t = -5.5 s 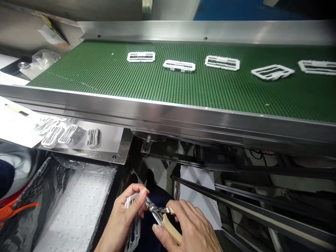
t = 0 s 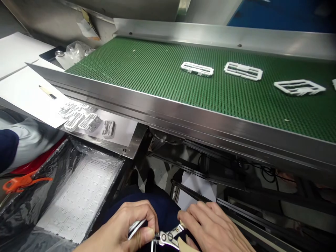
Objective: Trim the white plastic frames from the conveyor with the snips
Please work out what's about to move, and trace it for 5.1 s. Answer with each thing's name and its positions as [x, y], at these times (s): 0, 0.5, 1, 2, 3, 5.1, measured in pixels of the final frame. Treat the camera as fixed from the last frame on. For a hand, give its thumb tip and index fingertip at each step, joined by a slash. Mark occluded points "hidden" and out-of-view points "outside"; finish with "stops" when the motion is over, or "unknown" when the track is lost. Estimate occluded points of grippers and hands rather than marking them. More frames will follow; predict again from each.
snips with beige handles: hidden hidden hidden [175, 219] [181, 203] [115, 166]
bunch of white plastic frames: [136, 228] [141, 229] [142, 217] [131, 230] [130, 225] [97, 182]
white plastic frame: [153, 245] [156, 251] [157, 235] [150, 231] [150, 225] [103, 176]
left hand: [160, 226]/[150, 240] [166, 228]/[157, 238] [166, 240]/[158, 223] [147, 205]/[163, 207] [149, 193]/[161, 196] [99, 160]/[99, 159]

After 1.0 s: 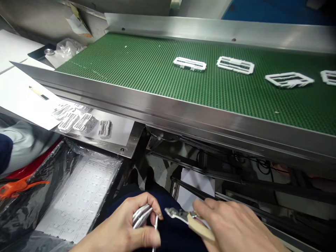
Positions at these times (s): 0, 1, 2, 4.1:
snips with beige handles: hidden [174, 215] [180, 199] [113, 166]
bunch of white plastic frames: [141, 216] [129, 229] [129, 224] [95, 183]
white plastic frame: [155, 232] [149, 229] [149, 222] [101, 176]
left hand: [164, 237]/[156, 220] [145, 203]/[162, 204] [147, 191]/[159, 193] [96, 161]/[95, 160]

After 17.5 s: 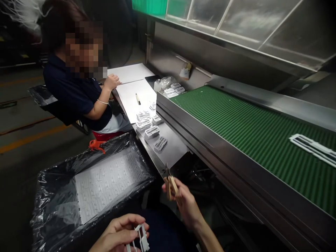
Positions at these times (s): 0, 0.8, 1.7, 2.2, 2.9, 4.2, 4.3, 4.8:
snips with beige handles: [171, 183] [166, 232] [160, 238] [160, 234] [174, 183] [171, 205] [181, 201] [179, 234]
white plastic frame: [138, 240] [136, 242] [138, 251] [139, 249] [148, 227] [144, 234] [145, 235] [146, 239]
left hand: [138, 223]/[143, 217] [139, 229]/[137, 239] [144, 224]/[138, 238] [145, 225]/[140, 236] [155, 237]/[153, 218] [146, 211]/[157, 205] [145, 211]/[158, 207] [149, 212]/[162, 219]
right hand: [175, 190]/[164, 179] [165, 246]/[157, 226] outside/[161, 223] [173, 245]/[170, 234] [169, 184]/[175, 190] [158, 205]/[163, 207] [167, 201]/[172, 203] [181, 244]/[177, 226]

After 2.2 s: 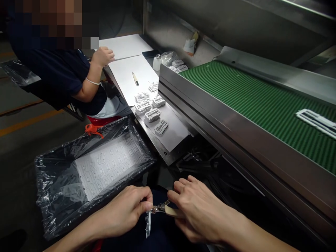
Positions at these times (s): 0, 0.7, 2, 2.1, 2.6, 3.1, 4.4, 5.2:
snips with beige handles: [167, 209] [178, 164] [178, 184] [187, 180] [185, 208] [184, 211] [179, 207] [183, 205]
white plastic frame: [148, 223] [154, 203] [153, 210] [153, 211] [154, 214] stops
left hand: [152, 202]/[148, 212] [162, 212]/[158, 195] [153, 190]/[163, 184] [152, 191]/[164, 186] [155, 191]/[168, 196] [158, 194]/[169, 200] [155, 191]/[168, 193] [156, 193]/[170, 194]
right hand: [180, 218]/[176, 208] [173, 165]/[178, 171] [165, 185]/[170, 186] [173, 180]/[177, 182] [187, 215]/[182, 201] [192, 221]/[185, 208] [187, 214]/[181, 196] [188, 212]/[184, 202]

